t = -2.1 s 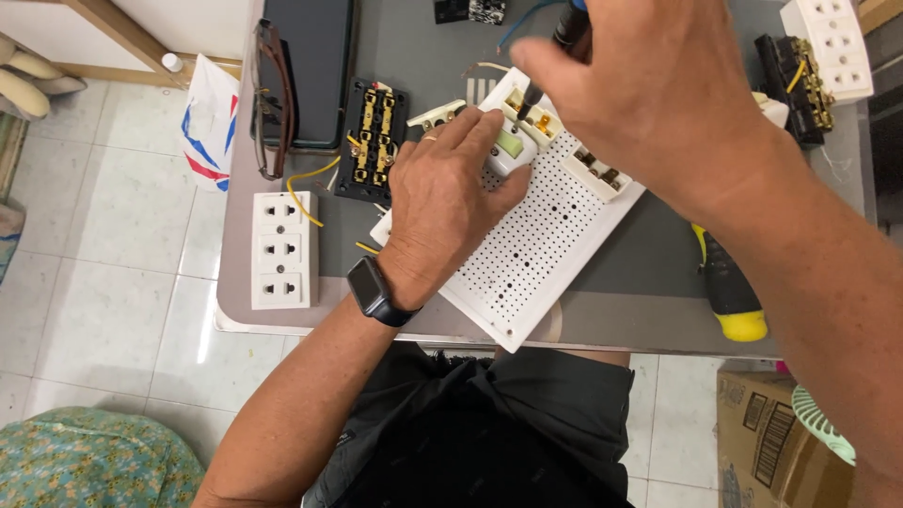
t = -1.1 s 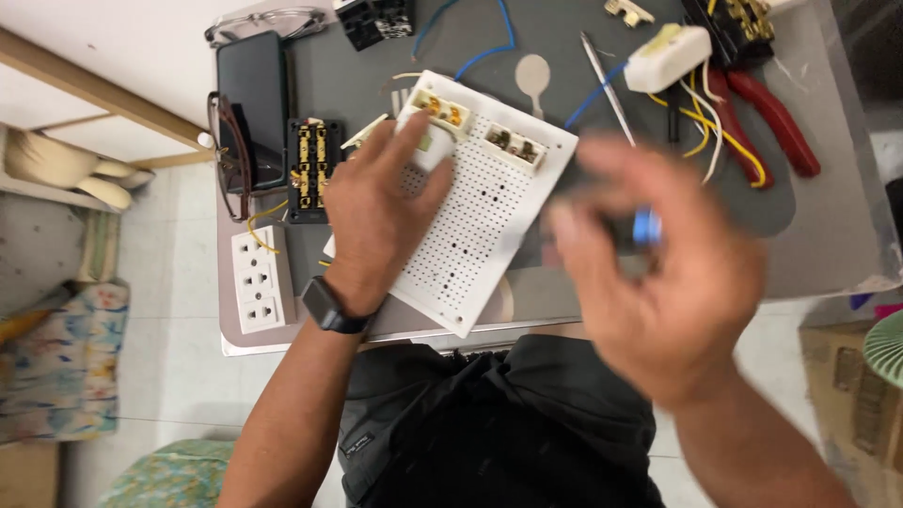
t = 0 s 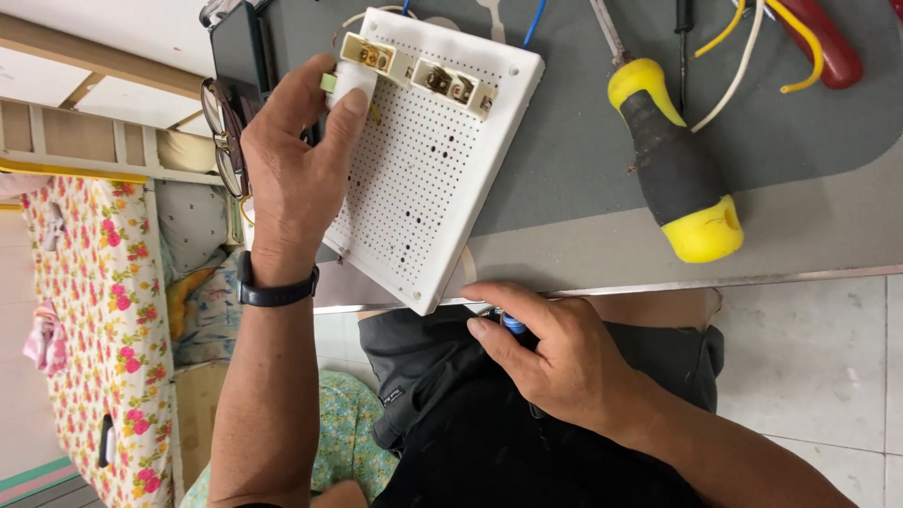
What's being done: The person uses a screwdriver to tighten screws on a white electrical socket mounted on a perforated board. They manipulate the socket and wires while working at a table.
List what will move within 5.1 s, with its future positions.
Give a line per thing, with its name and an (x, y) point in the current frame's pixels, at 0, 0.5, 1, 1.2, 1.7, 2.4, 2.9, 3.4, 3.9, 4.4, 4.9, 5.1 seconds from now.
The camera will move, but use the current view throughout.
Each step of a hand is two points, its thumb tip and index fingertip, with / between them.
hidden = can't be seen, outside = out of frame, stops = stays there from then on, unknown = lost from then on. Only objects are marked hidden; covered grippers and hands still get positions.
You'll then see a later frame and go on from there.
white perforated board: (416, 158) (438, 187) (423, 212) (413, 212) (390, 214) (357, 217) (361, 216) (357, 212) (352, 206) (373, 216) (386, 216) (389, 219)
black screwdriver with blue cap: (514, 325) (486, 354) (466, 371) (459, 377) (446, 391) (390, 394) (396, 389) (389, 383) (379, 380) (424, 397) (496, 422) (527, 241)
white switch with green rocker: (346, 87) (372, 120) (368, 131) (344, 124) (334, 126) (328, 138) (317, 124) (316, 127) (315, 123) (328, 135) (358, 153) (358, 152)
left hand: (360, 99)/(338, 61) (378, 144)/(352, 96) (371, 142)/(359, 97) (343, 135)/(339, 99) (332, 132)/(330, 99) (306, 130)/(324, 100) (317, 141)/(322, 96) (325, 154)/(327, 103) (320, 150)/(332, 105) (349, 168)/(328, 103) (386, 172)/(333, 114) (407, 178)/(297, 100)
right hand: (475, 326)/(466, 293) (445, 349)/(435, 321) (405, 330)/(450, 372) (398, 332)/(423, 367) (388, 330)/(395, 339) (328, 324)/(368, 356) (347, 327)/(385, 368) (341, 325)/(378, 360) (315, 319)/(349, 334) (367, 323)/(396, 355) (473, 329)/(470, 333) (513, 75)/(529, 118)

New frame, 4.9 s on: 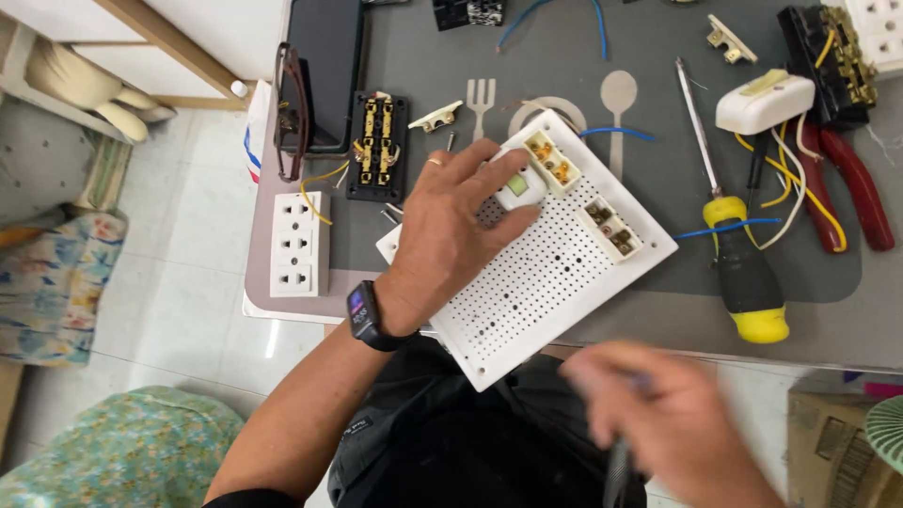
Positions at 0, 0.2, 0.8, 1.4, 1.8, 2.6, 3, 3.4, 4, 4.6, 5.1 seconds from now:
black screwdriver with blue cap: (621, 452) (745, 305) (653, 390) (570, 442) (581, 442) (589, 444) (588, 446) (583, 446) (575, 442) (578, 445) (569, 444)
white switch with green rocker: (519, 186) (510, 183) (517, 180) (539, 181) (536, 164) (550, 176) (537, 159) (545, 166) (538, 167) (535, 172) (533, 191)
left hand: (534, 210)/(519, 147) (534, 219)/(485, 122) (532, 204)/(520, 148) (554, 205)/(542, 149) (544, 186)/(528, 134) (558, 208)/(545, 139) (543, 180)/(530, 129) (549, 187)/(557, 139) (540, 192)/(543, 139) (536, 205)/(539, 147) (541, 220)/(539, 162)
right hand: (598, 365)/(583, 369) (817, 199)/(765, 221) (595, 357)/(588, 359) (525, 349)/(544, 406) (535, 351)/(552, 407) (540, 349)/(556, 403) (540, 348)/(555, 401) (537, 355)/(546, 406) (531, 352)/(532, 400) (531, 350)/(542, 406) (530, 356)/(527, 396)

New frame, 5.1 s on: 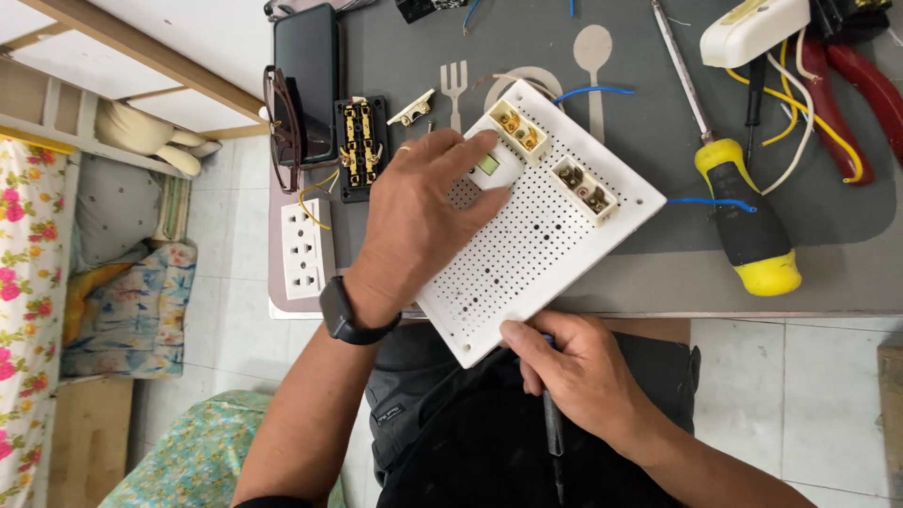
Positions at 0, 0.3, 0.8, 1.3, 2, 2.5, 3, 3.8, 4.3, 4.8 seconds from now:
black screwdriver with blue cap: (552, 412) (584, 420) (551, 111) (496, 101) (461, 99) (464, 65) (462, 79) (494, 96) (478, 85) (486, 59)
white switch with green rocker: (491, 165) (491, 169) (476, 163) (475, 159) (469, 161) stops
left hand: (504, 192)/(491, 135) (500, 190)/(494, 139) (497, 178)/(477, 136) (493, 179)/(464, 129) (492, 183)/(456, 127) (494, 183)/(435, 110) (494, 187)/(436, 114) stops
right hand: (506, 328)/(511, 368) (567, 362)/(546, 346) (594, 52)/outside (519, 53)/outside (434, 62)/(428, 10) (463, 69)/(429, 6) (458, 70)/(428, 15) (491, 94)/(513, 41) (459, 68)/(489, 37) (466, 43)/(518, 20)

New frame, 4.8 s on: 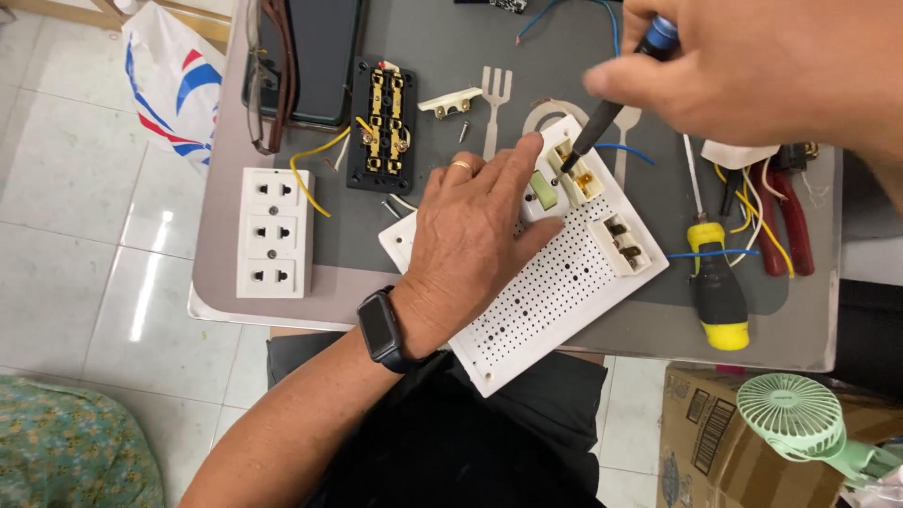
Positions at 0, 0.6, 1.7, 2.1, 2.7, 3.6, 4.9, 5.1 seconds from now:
black screwdriver with blue cap: (610, 106) (628, 156) (615, 169) (620, 175) (606, 179) (598, 164) (596, 184) (593, 197)
left hand: (556, 225)/(535, 142) (554, 224)/(529, 145) (553, 218)/(522, 196) (556, 217)/(522, 200) (551, 225)/(539, 162) (552, 229)/(537, 129) stops
right hand: (593, 81)/(665, 86) (628, 112)/(668, 139) (627, 130)/(657, 164) (633, 130)/(666, 168) (605, 177)/(630, 159) (585, 150)/(628, 125) (571, 166)/(640, 178) (597, 215)/(633, 177)

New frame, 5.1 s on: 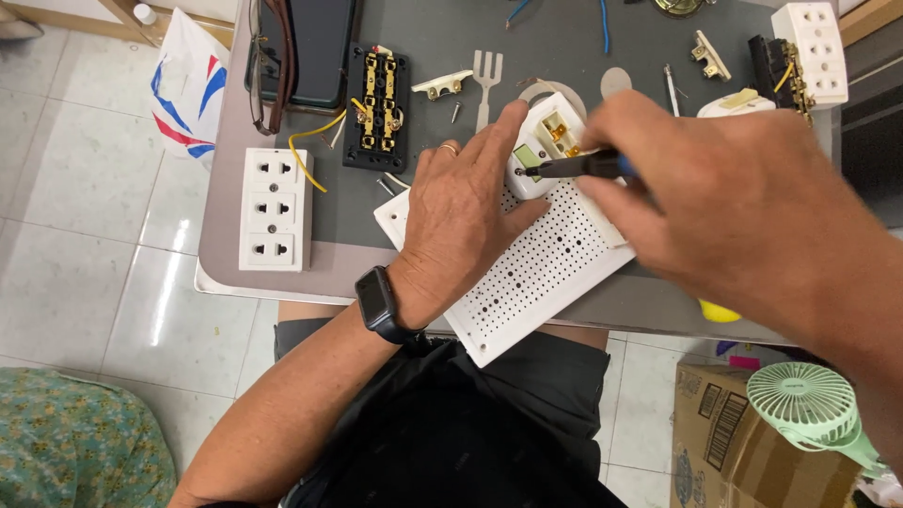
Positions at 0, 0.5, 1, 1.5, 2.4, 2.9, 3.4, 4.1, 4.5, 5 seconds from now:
black screwdriver with blue cap: (578, 167) (579, 144) (570, 157) (567, 159) (585, 156) (575, 158) (561, 162) (577, 144) (573, 152) (586, 151)
left hand: (543, 208)/(521, 108) (501, 216)/(507, 119) (511, 210)/(502, 117) (530, 203)/(501, 116) (528, 204)/(501, 119) (527, 203)/(498, 119) (528, 204)/(499, 121) stops
right hand: (583, 184)/(617, 145) (583, 154)/(612, 107) (564, 173)/(611, 134) (569, 174)/(615, 130) (596, 173)/(635, 123) (592, 178)/(630, 124) (564, 177)/(628, 131) (555, 149)/(639, 116) (565, 149)/(640, 116) (580, 156)/(664, 122)

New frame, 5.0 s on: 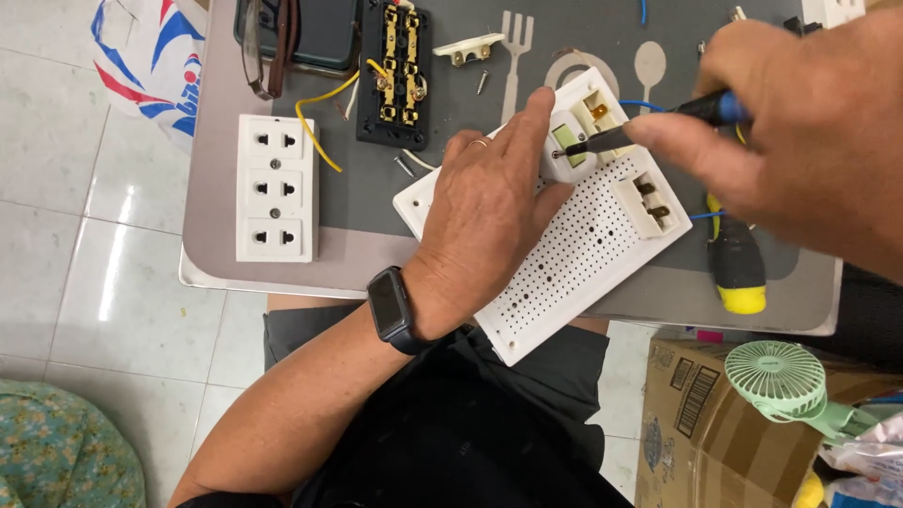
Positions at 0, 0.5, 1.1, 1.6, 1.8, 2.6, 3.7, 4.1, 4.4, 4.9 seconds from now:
black screwdriver with blue cap: (638, 130) (623, 124) (645, 120) (638, 123) (625, 128) (625, 126) (641, 141) (585, 140) (607, 140) (581, 142)
left hand: (565, 188)/(549, 98) (562, 186)/(550, 99) (563, 187)/(548, 96) (565, 188)/(553, 98) (565, 190)/(552, 98) (566, 190)/(552, 101) (572, 187)/(564, 122) (570, 186)/(564, 120) (562, 179)/(559, 118) (548, 168)/(542, 124)
right hand: (632, 136)/(730, 102) (598, 126)/(701, 99) (650, 140)/(716, 78) (643, 143)/(674, 82) (611, 141)/(697, 97) (620, 153)/(662, 94) (637, 167)/(744, 136) (653, 105)/(699, 134) (630, 142)/(708, 142) (644, 99)/(665, 118)

